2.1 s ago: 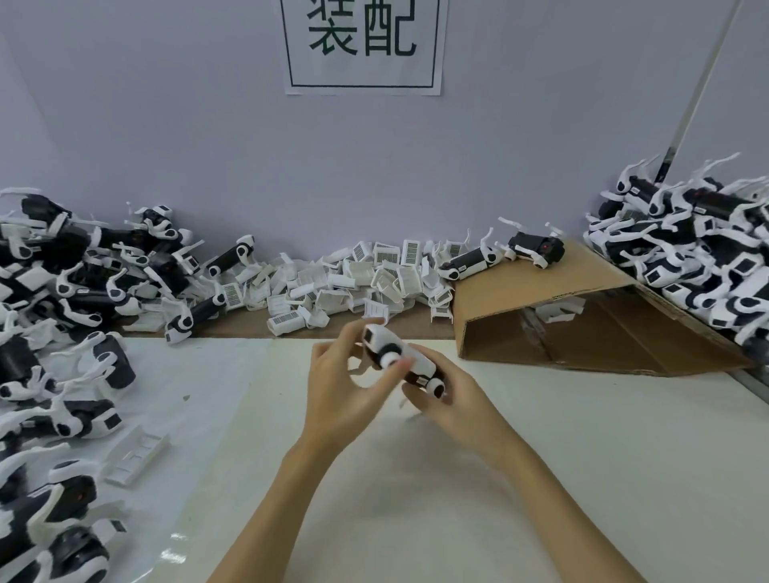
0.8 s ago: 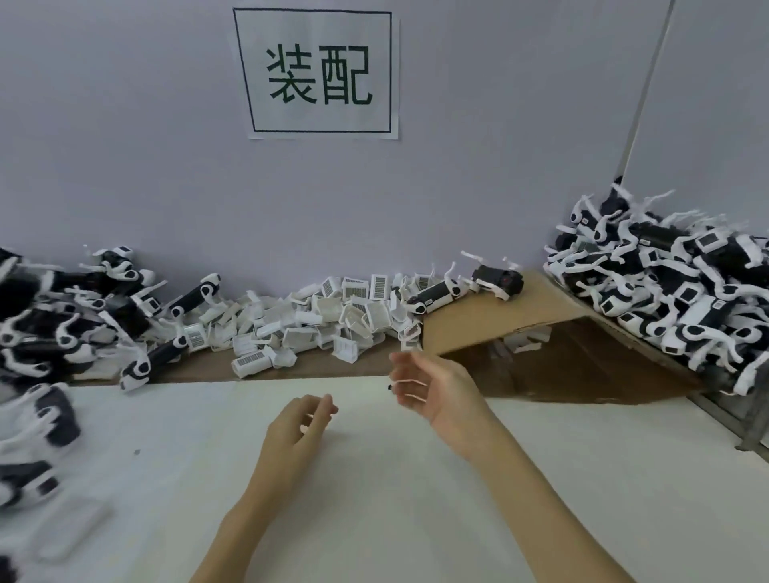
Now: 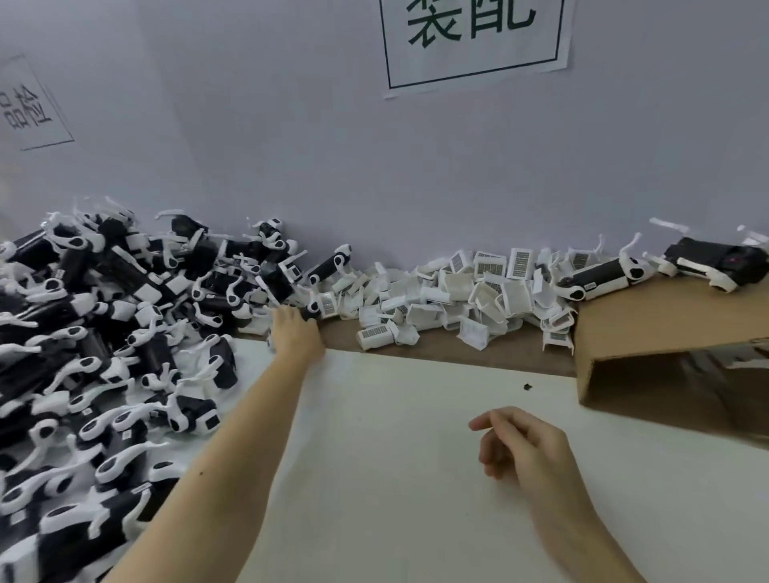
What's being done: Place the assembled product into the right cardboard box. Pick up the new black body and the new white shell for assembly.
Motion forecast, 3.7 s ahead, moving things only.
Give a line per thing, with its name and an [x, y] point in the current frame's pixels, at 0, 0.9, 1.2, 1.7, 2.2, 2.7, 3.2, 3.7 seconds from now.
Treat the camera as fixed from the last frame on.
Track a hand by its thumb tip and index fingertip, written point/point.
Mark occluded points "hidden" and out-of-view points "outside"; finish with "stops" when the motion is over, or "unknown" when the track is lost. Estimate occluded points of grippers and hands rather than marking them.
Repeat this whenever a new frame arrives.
black and white robot dog body: [302, 315] [545, 458] [543, 436] [502, 428] [476, 412] [498, 410] [480, 409] [474, 423]
left hand: [311, 337]/[304, 328] [494, 464]/[540, 462] [501, 420]/[478, 380] [468, 382]/[481, 401] [438, 363]/[468, 365] [426, 364]/[472, 398] [470, 403]/[452, 340] [471, 444]/[464, 361]
right hand: [495, 415]/[474, 434] [532, 407]/[530, 419] [566, 385]/[542, 398] [528, 390]/[515, 417] [475, 456]/[487, 403] [527, 411]/[526, 383] [507, 429]/[510, 387] [492, 456]/[503, 377]

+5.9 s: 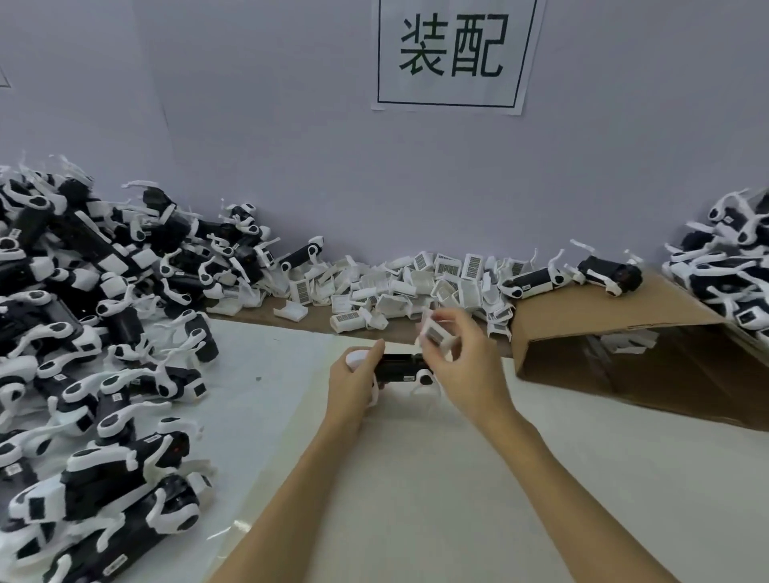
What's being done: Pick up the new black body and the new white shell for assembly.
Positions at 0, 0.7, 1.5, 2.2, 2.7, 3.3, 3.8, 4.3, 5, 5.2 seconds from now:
black and white robot dog body: [394, 368] [440, 397] [442, 393] [426, 388] [440, 391] [446, 381] [448, 380] [453, 381] [470, 390] [451, 384]
white plastic shell: [437, 333] [443, 359] [449, 388] [431, 379] [442, 382] [457, 388] [464, 390] [472, 387] [482, 383] [458, 373]
left hand: [381, 345]/[383, 360] [421, 339]/[429, 378] [445, 351]/[442, 381] [408, 338]/[415, 377] [421, 353]/[426, 370] [455, 398]/[444, 361] [465, 378]/[451, 373] [479, 390]/[450, 367] [473, 371]/[461, 379] [448, 352]/[443, 370]
right hand: [420, 336]/[426, 318] [455, 373]/[442, 357] [450, 418]/[450, 384] [435, 409]/[440, 369] [449, 384]/[441, 360] [452, 402]/[456, 375] [445, 403]/[459, 364] [437, 409]/[450, 367] [461, 404]/[466, 373] [468, 381]/[458, 372]

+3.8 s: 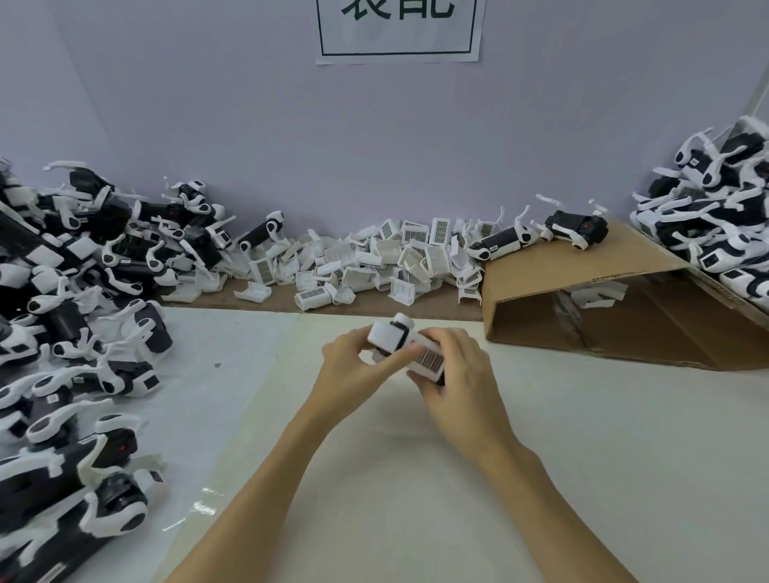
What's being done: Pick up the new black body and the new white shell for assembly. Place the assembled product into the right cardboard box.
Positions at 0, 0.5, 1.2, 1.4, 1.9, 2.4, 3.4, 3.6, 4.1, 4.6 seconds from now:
black and white robot dog body: [408, 350] [413, 350] [431, 357] [411, 353] outside hidden hidden hidden hidden hidden
white plastic shell: [425, 358] [433, 355] [444, 350] [417, 342] hidden hidden hidden hidden hidden hidden
black and white robot dog body: [151, 328] [151, 328] [151, 328] [151, 328] [151, 328] [151, 328] [383, 291] [442, 338] [435, 344] [421, 349]
left hand: [422, 346]/[411, 342] [437, 357]/[409, 336] [430, 338]/[422, 347] [403, 321]/[403, 340] [345, 306]/[386, 345] [373, 346]/[369, 361] [362, 331]/[382, 325] [416, 381]/[439, 377] [404, 365]/[419, 355] [403, 322]/[400, 336]
right hand: [409, 373]/[421, 332] [400, 380]/[411, 336] [426, 372]/[429, 341] [428, 349]/[420, 340] [706, 146]/[634, 165] [439, 326]/[412, 333] [455, 313]/[439, 321] [452, 324]/[444, 326] [454, 327]/[439, 335] [441, 327]/[420, 343]

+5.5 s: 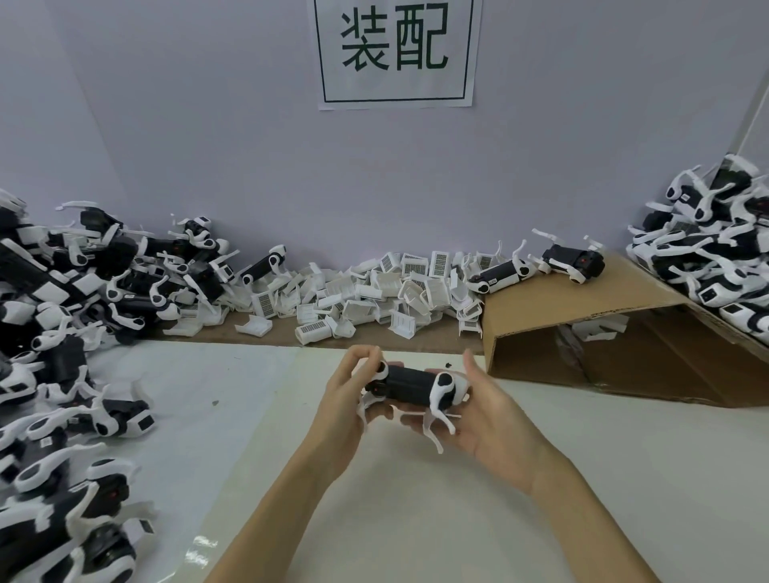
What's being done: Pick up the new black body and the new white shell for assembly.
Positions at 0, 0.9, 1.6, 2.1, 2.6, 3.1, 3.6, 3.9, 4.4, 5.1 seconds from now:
black and white robot dog body: [413, 387] [421, 371] [407, 367] [414, 379] [415, 393] [415, 383] [366, 407] [331, 390] [321, 374] [372, 400]
white plastic shell: [402, 325] [402, 325] [402, 325] [402, 325] [402, 325] [402, 325] [402, 325] [402, 325] [404, 329] [442, 372]
left hand: [383, 350]/[384, 367] [423, 385]/[420, 350] [351, 341]/[398, 340] [404, 370]/[398, 350] [405, 416]/[399, 351] [387, 360]/[396, 370] [327, 345]/[356, 372] [300, 344]/[336, 367] [301, 341]/[338, 362] [336, 345]/[364, 373]
right hand: [450, 359]/[416, 381] [399, 400]/[429, 354] [422, 386]/[439, 355] [440, 379]/[439, 352] [424, 427]/[429, 364] [439, 376]/[434, 378] [355, 436]/[375, 391] [396, 367]/[385, 347] [421, 334]/[413, 326] [445, 390]/[467, 377]

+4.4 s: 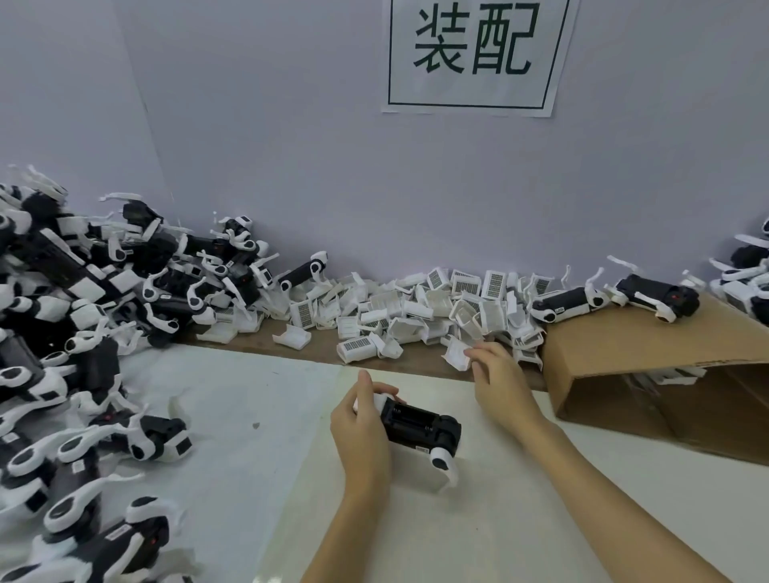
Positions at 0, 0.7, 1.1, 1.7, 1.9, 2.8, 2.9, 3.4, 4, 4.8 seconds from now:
black and white robot dog body: [416, 427] [452, 453] [484, 473] [483, 460] [475, 460] [500, 444] [499, 441] stops
white plastic shell: [458, 355] [520, 418] [529, 446] [492, 447] [479, 456] [500, 447] [502, 446] [513, 442] [516, 440] [514, 447]
left hand: [363, 369]/[399, 395] [405, 378]/[434, 412] [440, 388]/[466, 422] [443, 388]/[473, 418] [434, 381]/[462, 419] [534, 448]/[514, 433] [533, 446]/[511, 433] [508, 424]/[507, 431] [512, 427]/[504, 429] [516, 430]/[500, 436]
right hand: [478, 362]/[468, 352] [525, 440]/[549, 426] [519, 437]/[533, 440] [494, 460]/[481, 406] [467, 495]/[471, 411] [495, 465]/[506, 419] [500, 460]/[503, 419] [499, 468]/[509, 418] stops

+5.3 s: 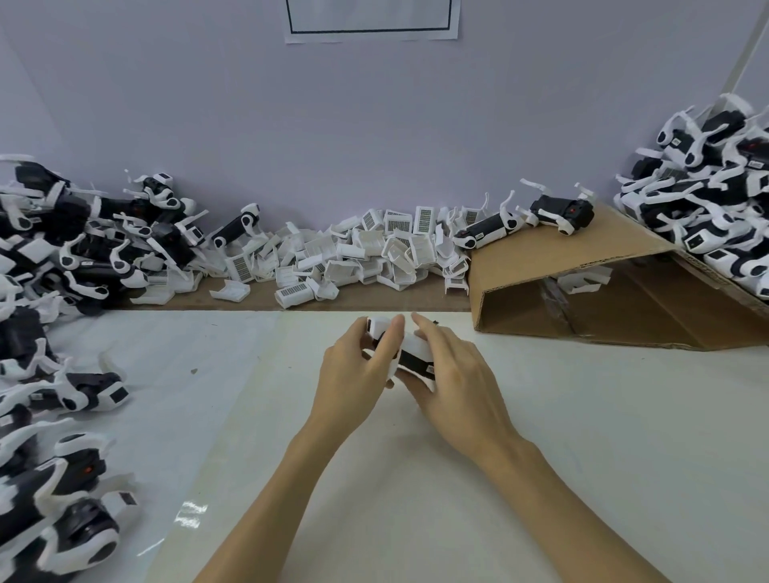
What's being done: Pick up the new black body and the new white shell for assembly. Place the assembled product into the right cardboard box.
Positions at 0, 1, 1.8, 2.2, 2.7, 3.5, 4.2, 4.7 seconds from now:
black and white robot dog body: [402, 352] [419, 352] [412, 349] [416, 351] [423, 357] [524, 196] hidden hidden
white plastic shell: [416, 345] [421, 342] [422, 348] [435, 356] [432, 348] hidden hidden hidden
left hand: [397, 317]/[388, 347] [409, 359]/[414, 328] [412, 341]/[401, 312] [435, 374]/[399, 326] [421, 335]/[411, 344] [348, 310]/[370, 312] [397, 351]/[392, 346] [340, 264]/[323, 231]
right hand: [402, 371]/[416, 324] [441, 343]/[421, 333] [418, 358]/[419, 325] [420, 376]/[411, 316] [423, 375]/[419, 311] [558, 197]/[522, 214] [444, 334]/[424, 342] [434, 336]/[420, 351]

